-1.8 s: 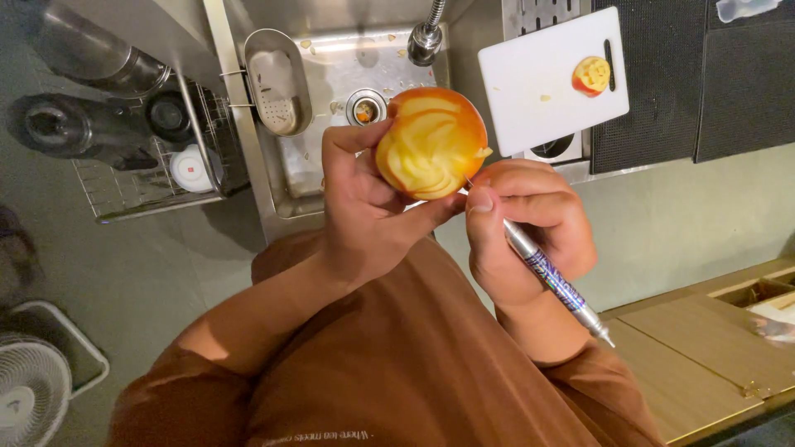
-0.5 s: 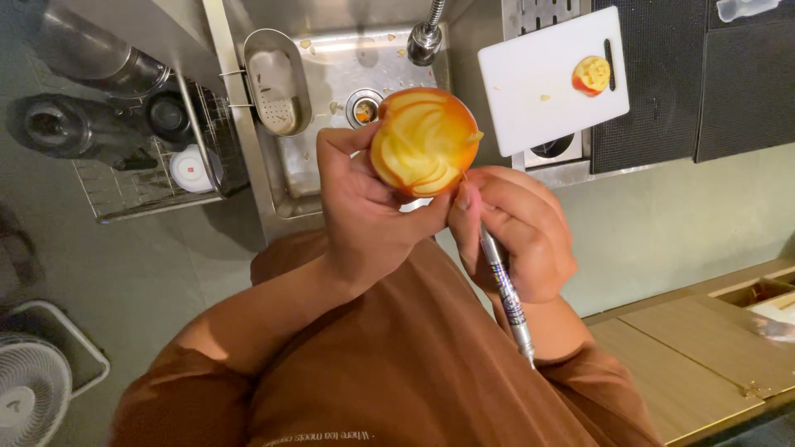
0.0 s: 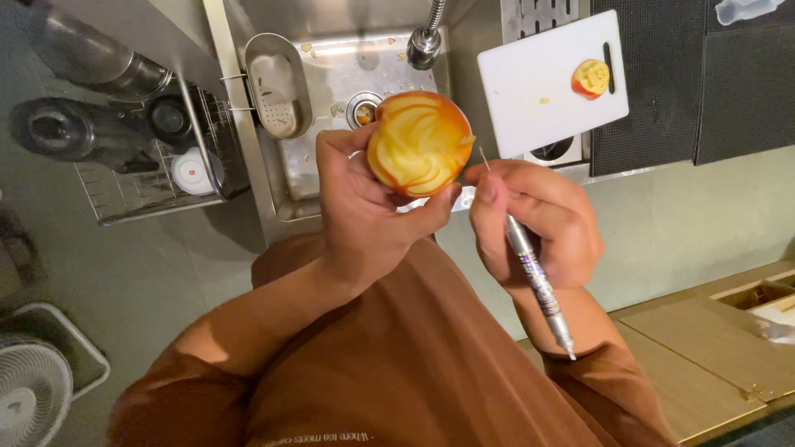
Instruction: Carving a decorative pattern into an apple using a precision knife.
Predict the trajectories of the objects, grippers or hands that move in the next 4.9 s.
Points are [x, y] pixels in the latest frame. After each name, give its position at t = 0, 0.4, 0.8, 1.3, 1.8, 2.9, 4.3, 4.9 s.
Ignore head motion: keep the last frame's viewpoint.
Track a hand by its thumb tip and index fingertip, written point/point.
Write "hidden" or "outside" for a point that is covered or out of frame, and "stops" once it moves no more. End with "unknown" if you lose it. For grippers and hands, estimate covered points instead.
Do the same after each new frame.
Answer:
carved red and yellow apple: [420, 144] [426, 149] [423, 149] [427, 153] [420, 149] [412, 142] [432, 160] [432, 158]
silver and purple precision knife: [527, 258] [530, 268] [530, 274] [545, 267] [575, 242] [563, 185] [521, 266] [521, 266]
left hand: [450, 193]/[381, 134] [451, 208]/[387, 146] [447, 209]/[386, 147] [446, 215]/[388, 147] [431, 212]/[388, 123] [425, 199]/[385, 127] [440, 225]/[397, 143] [444, 224]/[398, 143]
right hand: [482, 176]/[514, 199] [469, 188]/[499, 209] [472, 195]/[501, 216] [500, 195]/[530, 214] [522, 216]/[534, 222] [508, 151]/[516, 156] [463, 207]/[497, 220] [463, 204]/[497, 219]

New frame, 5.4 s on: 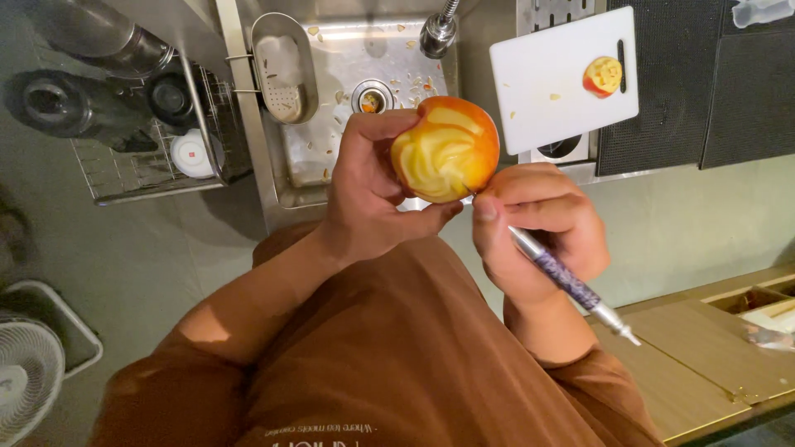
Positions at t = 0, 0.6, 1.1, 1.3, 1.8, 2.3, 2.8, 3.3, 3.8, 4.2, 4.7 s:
carved red and yellow apple: [445, 149] [446, 147] [445, 142] [446, 143] [443, 141] [437, 132] stops
silver and purple precision knife: [549, 264] [562, 246] [562, 223] [549, 240] [551, 209] [555, 238] [556, 247] [548, 240] [538, 246] [560, 236] [606, 213]
left hand: [451, 215]/[410, 131] [451, 214]/[412, 131] [450, 208]/[413, 123] [450, 210]/[414, 125] [446, 206]/[413, 121] [444, 198]/[404, 116] [444, 189]/[402, 112] [443, 188]/[404, 114] [444, 189]/[406, 113] [443, 189]/[405, 111] [438, 190]/[410, 100]
right hand: [482, 195]/[516, 213] [489, 188]/[524, 202] [492, 177]/[522, 196] [493, 187]/[517, 205] [502, 179]/[518, 193] [512, 193]/[537, 200] [524, 175]/[550, 195] [491, 177]/[521, 189] [493, 176]/[523, 194] [512, 178]/[535, 189] [578, 147]/[588, 165]

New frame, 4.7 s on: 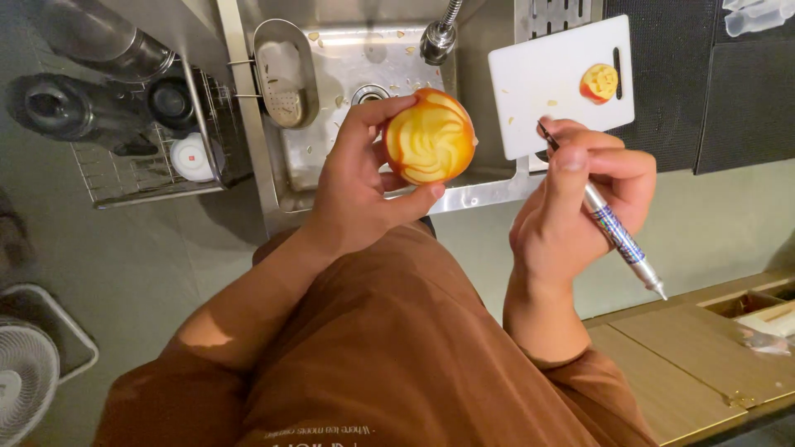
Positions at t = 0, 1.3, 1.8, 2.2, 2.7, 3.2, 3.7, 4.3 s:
carved red and yellow apple: [430, 137] [431, 165] [431, 171] [432, 172] [433, 174] [433, 173] [435, 171] [442, 170]
silver and purple precision knife: [601, 214] [575, 196] [557, 264] [562, 263] [554, 268] [552, 272] [562, 272] [576, 273]
left hand: [437, 192]/[409, 104] [441, 223]/[428, 122] [442, 229]/[429, 129] [443, 232]/[429, 137] [443, 235]/[432, 139] [443, 233]/[432, 137] [448, 230]/[434, 133] [454, 229]/[439, 135]
right hand: [574, 150]/[583, 167] [493, 171]/[512, 174] [474, 201]/[510, 206] [473, 201]/[510, 207] [468, 204]/[502, 206] [466, 201]/[501, 207] [474, 199]/[511, 207] [487, 195]/[525, 210]

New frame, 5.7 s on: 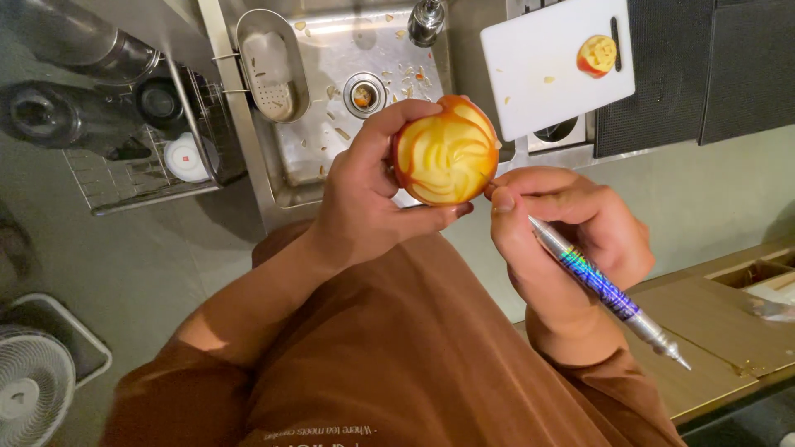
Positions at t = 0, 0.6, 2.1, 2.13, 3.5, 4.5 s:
carved red and yellow apple: [446, 151] [446, 150] [447, 138] [448, 137] [451, 140] [455, 130]
silver and purple precision knife: [580, 268] [580, 267] [571, 250] [571, 250] [581, 253] [571, 241]
left hand: [455, 216]/[431, 117] [455, 214]/[429, 118] [455, 199]/[421, 106] [455, 198]/[421, 106] [456, 201]/[422, 113] [465, 188]/[421, 110]
right hand: [499, 197]/[534, 205] [503, 191]/[533, 214] [509, 173]/[529, 200] [512, 174]/[532, 200] [514, 177]/[535, 203] [520, 169]/[533, 196]

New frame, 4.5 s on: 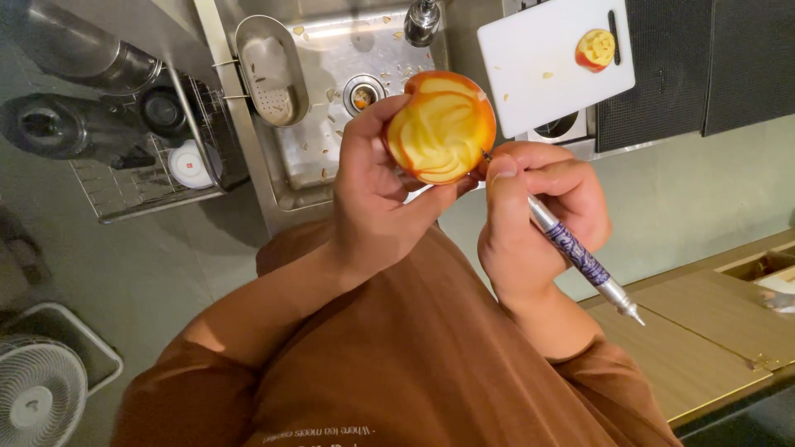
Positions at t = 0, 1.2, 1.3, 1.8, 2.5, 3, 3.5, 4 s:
carved red and yellow apple: [441, 128] [435, 129] [436, 130] [433, 129] [430, 130] [427, 130] stops
silver and purple precision knife: [560, 236] [554, 236] [548, 242] [543, 241] [536, 241] [530, 251] [534, 256] [535, 260]
right hand: [508, 165]/[522, 192] [501, 165]/[520, 186] [499, 165]/[518, 189] [494, 164]/[513, 188] [482, 167]/[504, 191] [471, 171]/[497, 192] [471, 176]/[497, 197] [469, 180]/[498, 200]

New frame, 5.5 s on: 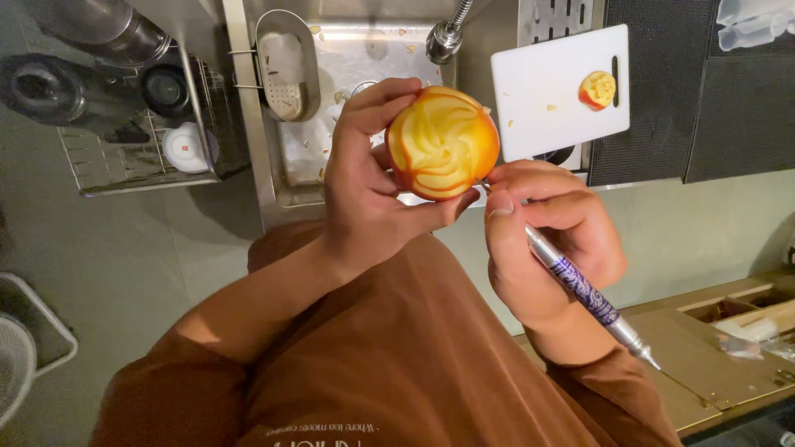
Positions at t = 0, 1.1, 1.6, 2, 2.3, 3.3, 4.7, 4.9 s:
carved red and yellow apple: [442, 143] [444, 143] [445, 146] [446, 147] [449, 150] [460, 159] [455, 169] [456, 173]
silver and purple precision knife: [565, 271] [564, 275] [559, 274] [555, 278] [562, 277] [574, 284] [582, 293] [588, 301]
left hand: [471, 200]/[410, 110] [475, 200]/[408, 116] [472, 203]/[418, 115] [467, 204]/[418, 115] [470, 208]/[427, 113] [470, 221]/[443, 117] [455, 231]/[456, 119] [454, 235]/[458, 128]
right hand: [500, 193]/[522, 218] [503, 192]/[528, 213] [490, 189]/[528, 213] [483, 184]/[523, 212] [487, 191]/[527, 212] [491, 208]/[537, 227] [501, 243]/[538, 249] [518, 268]/[533, 252]

